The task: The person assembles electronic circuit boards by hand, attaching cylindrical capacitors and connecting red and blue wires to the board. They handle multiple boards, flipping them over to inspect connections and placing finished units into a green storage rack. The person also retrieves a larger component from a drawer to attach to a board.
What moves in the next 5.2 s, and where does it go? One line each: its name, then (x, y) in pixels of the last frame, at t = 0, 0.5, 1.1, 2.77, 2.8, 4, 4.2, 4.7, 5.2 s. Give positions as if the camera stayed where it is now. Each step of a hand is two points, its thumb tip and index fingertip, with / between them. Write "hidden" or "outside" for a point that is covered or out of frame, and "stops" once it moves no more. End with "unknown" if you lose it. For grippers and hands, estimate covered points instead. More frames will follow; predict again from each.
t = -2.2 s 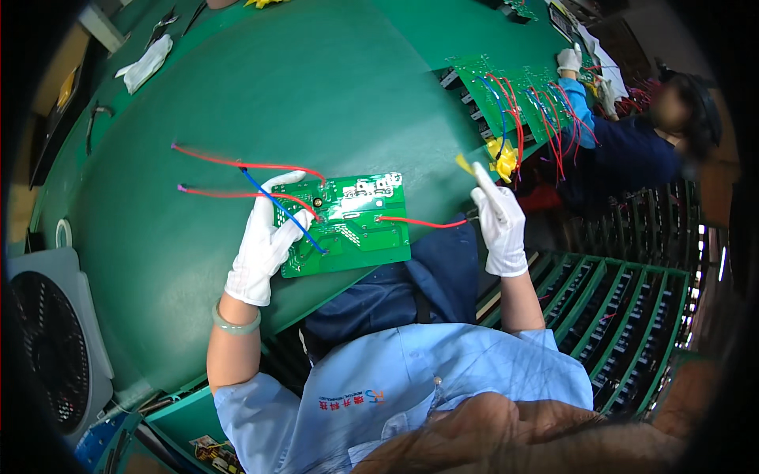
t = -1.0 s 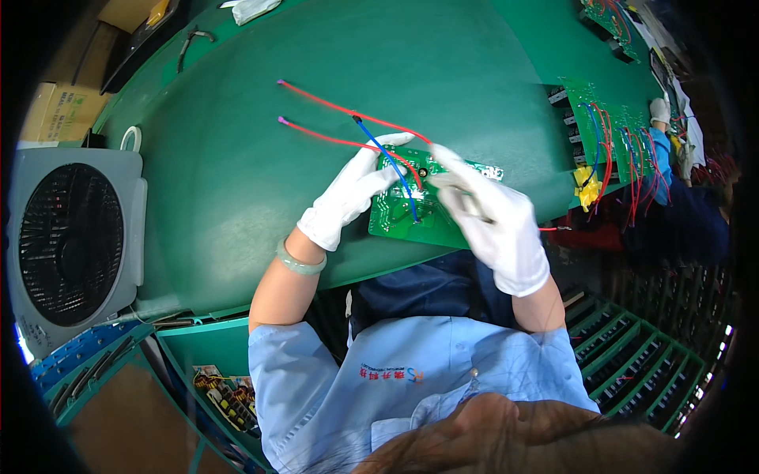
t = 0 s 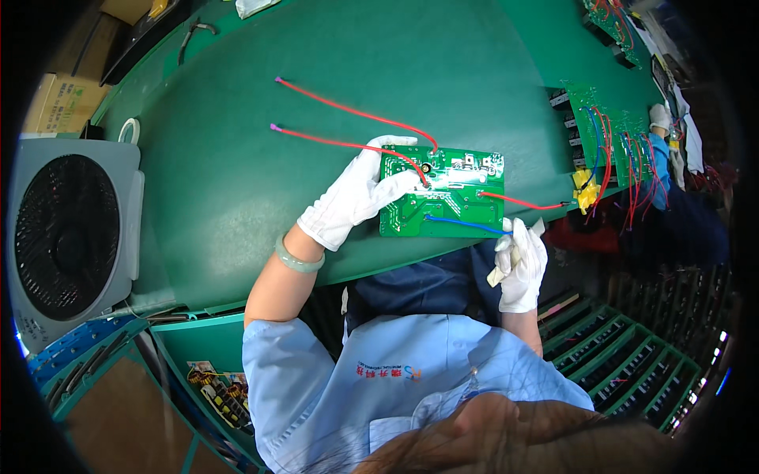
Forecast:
green circuit board with capacitors and wires: (442, 193) (444, 193) (459, 173) (444, 192) (442, 190) (443, 199) stops
utility knife: (512, 255) (526, 244) (350, 194) (426, 113) (430, 109) (556, 237) (585, 260) (642, 219) (532, 164)
left hand: (416, 182)/(413, 144) (413, 173)/(399, 128) (399, 182)/(416, 148) (413, 175)/(406, 137) (414, 174)/(406, 136) (415, 177)/(416, 137) (415, 177)/(414, 129) (414, 179)/(400, 128) (421, 177)/(415, 144)
right hand: (522, 225)/(505, 226) (522, 226)/(515, 205) (371, 195)/(342, 160) (405, 124)/(393, 86) (404, 119)/(394, 82) (550, 214)/(542, 221) (588, 241)/(582, 238) (644, 205)/(641, 170) (513, 157)/(517, 132)

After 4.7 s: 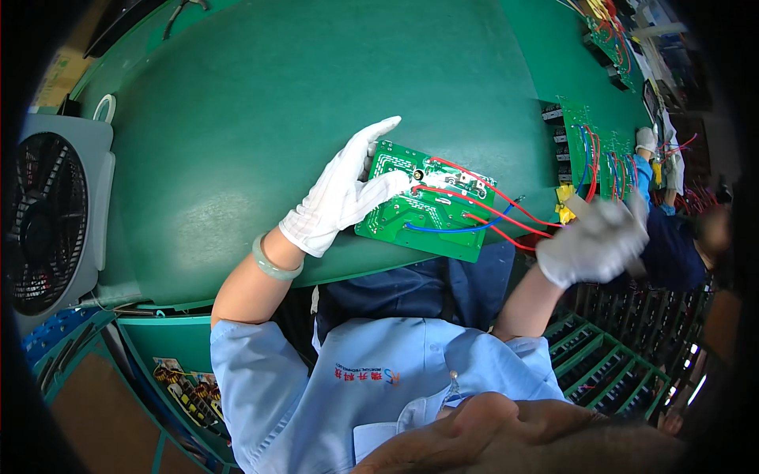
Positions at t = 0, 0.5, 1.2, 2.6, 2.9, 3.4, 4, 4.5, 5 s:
green circuit board with capacitors and wires: (426, 201) (429, 202) (428, 211) (427, 212) (426, 212) (428, 213) (423, 215) (385, 192) (382, 195)
utility knife: (629, 243) (523, 178) (462, 204) (461, 210) (459, 207) (467, 204) (461, 203) (481, 209) (500, 216)
left hand: (400, 181)/(390, 126) (407, 180)/(404, 144) (406, 194)/(406, 154) (403, 199)/(402, 155) (402, 198)/(399, 154) (402, 197)/(401, 154) (396, 194)/(395, 154) (355, 172)/(372, 138) (368, 173)/(365, 131)
right hand: (633, 230)/(632, 196) (505, 168)/(511, 143) (472, 220)/(485, 202) (468, 221)/(484, 212) (468, 218)/(482, 207) (474, 219)/(489, 205) (469, 216)/(477, 205) (446, 205)/(459, 198) (446, 202)/(456, 206)

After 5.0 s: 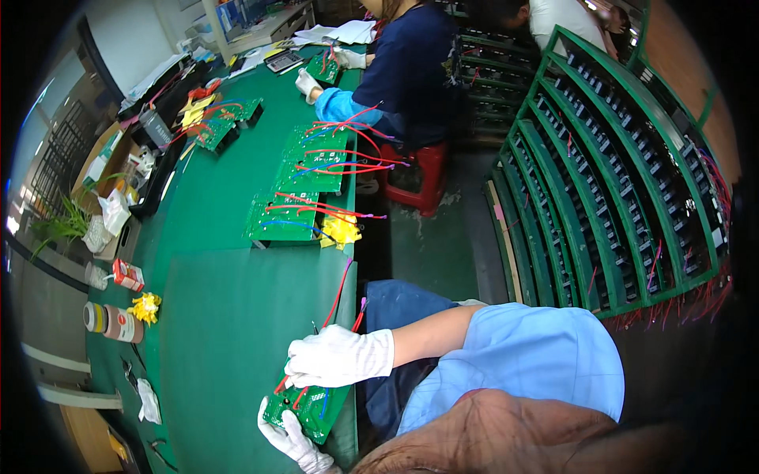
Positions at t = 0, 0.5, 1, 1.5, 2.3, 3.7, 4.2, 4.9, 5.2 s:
green circuit board with capacitors and wires: (308, 401) (311, 378) (311, 383) (313, 382) (317, 387) (312, 388) (312, 387) (272, 381) (272, 382)
utility knife: (308, 350) (313, 336) (358, 334) (363, 342) (374, 345) (376, 357) (369, 347) (347, 317) (319, 305)
left hand: (286, 411)/(263, 400) (284, 402)/(264, 389) (278, 411)/(257, 401) (288, 406)/(262, 395) (287, 415)/(242, 409) (282, 412)/(241, 405) (284, 417)/(262, 402) (271, 420)/(261, 415) (271, 416)/(262, 412)
right hand: (298, 384)/(306, 372) (329, 350)/(311, 340) (347, 335)/(332, 331) (348, 340)/(330, 343) (359, 353)/(347, 346) (359, 357)/(339, 348) (351, 345)/(334, 339) (330, 330)/(315, 329) (300, 324)/(287, 322)

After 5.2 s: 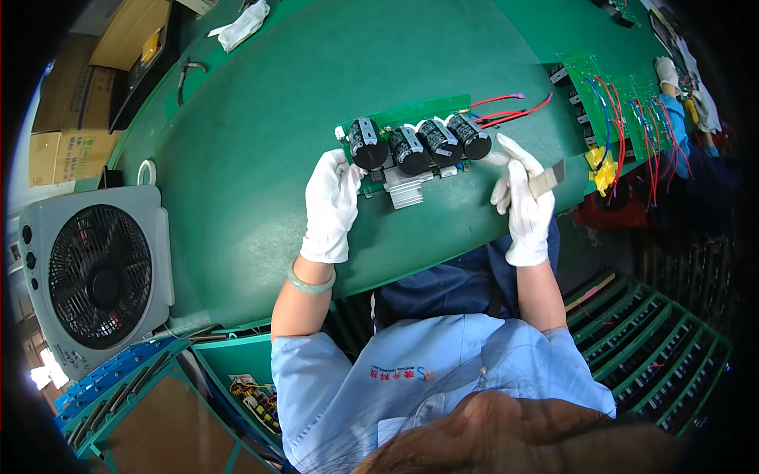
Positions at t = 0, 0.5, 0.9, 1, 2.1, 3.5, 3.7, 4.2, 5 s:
green circuit board with capacitors and wires: (406, 148) (418, 147) (420, 148) (421, 147) (432, 195) (434, 192) (434, 194) (410, 171) (385, 171)
utility knife: (543, 181) (533, 178) (553, 157) (545, 139) (459, 165) (462, 162) (472, 162) (537, 191) (442, 215)
left hand: (357, 165)/(355, 152) (375, 168)/(368, 155) (379, 171)/(371, 156) (377, 170)/(372, 155) (406, 185)/(390, 170) (395, 176)/(382, 168) (396, 177)/(386, 170) (371, 163)/(363, 157) (343, 176)/(333, 162)
right hand: (511, 163)/(499, 142) (503, 161)/(494, 141) (524, 137)/(514, 111) (508, 118)/(497, 90) (468, 176)/(459, 147) (480, 169)/(458, 137) (480, 172)/(470, 140) (517, 193)/(531, 172) (478, 238)/(464, 204)

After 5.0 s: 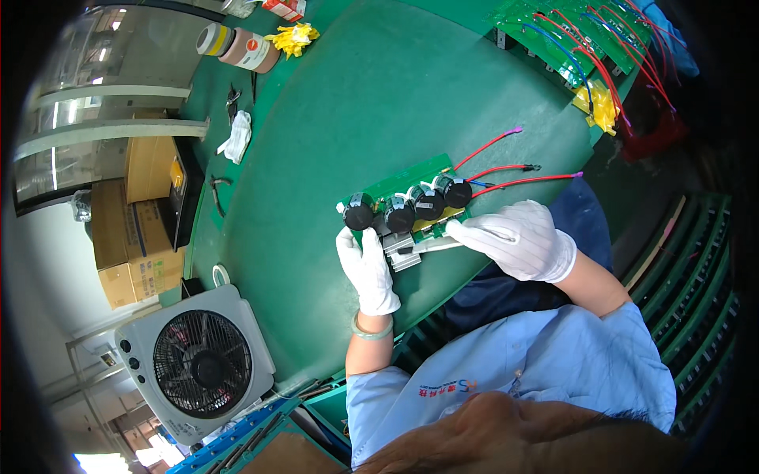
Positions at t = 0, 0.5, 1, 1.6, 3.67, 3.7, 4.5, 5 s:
utility knife: (441, 243) (430, 227) (457, 219) (482, 202) (527, 218) (529, 220) (456, 264) (454, 260)
left hand: (369, 231)/(357, 222) (374, 231)/(360, 221) (368, 227)/(358, 218) (369, 215)/(364, 210) (361, 214)/(369, 213) (358, 215)/(368, 214) (370, 221)/(372, 220) (373, 223)/(373, 221)
right hand: (486, 248)/(456, 226) (471, 240)/(442, 213) (499, 225)/(472, 201) (518, 211)/(495, 187) (547, 229)/(545, 215) (548, 233)/(549, 221) (469, 277)/(464, 263) (464, 271)/(455, 256)

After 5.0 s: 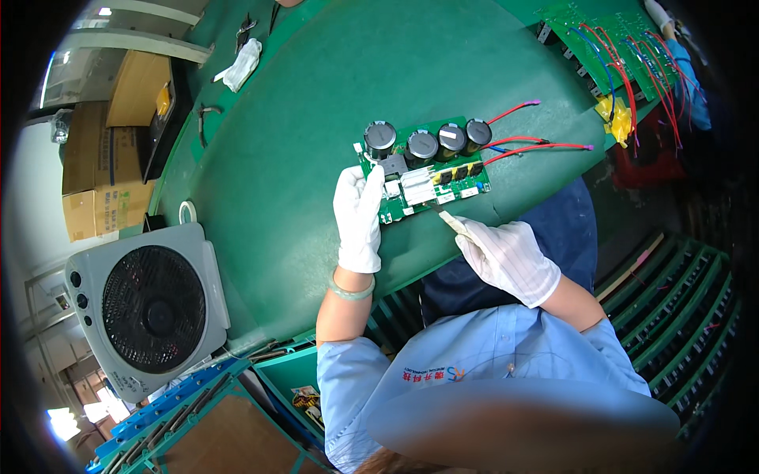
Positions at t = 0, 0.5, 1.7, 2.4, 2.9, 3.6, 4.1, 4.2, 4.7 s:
utility knife: (455, 225) (458, 222) (623, 165) (635, 167) (624, 169) (532, 219) (486, 201) (487, 203) (532, 177)
left hand: (376, 171)/(375, 169) (381, 167)/(377, 167) (366, 162)/(368, 166) (380, 164)/(373, 161) (377, 161)/(369, 158) (399, 165)/(381, 158) (402, 173)/(383, 159) (402, 173)/(383, 159) (402, 161)/(387, 161)
right hand: (463, 240)/(458, 221) (470, 240)/(463, 221) (616, 173)/(617, 177) (628, 167)/(638, 142) (619, 173)/(628, 147) (515, 222)/(508, 217) (487, 210)/(477, 217) (487, 210)/(477, 217) (503, 184)/(493, 162)

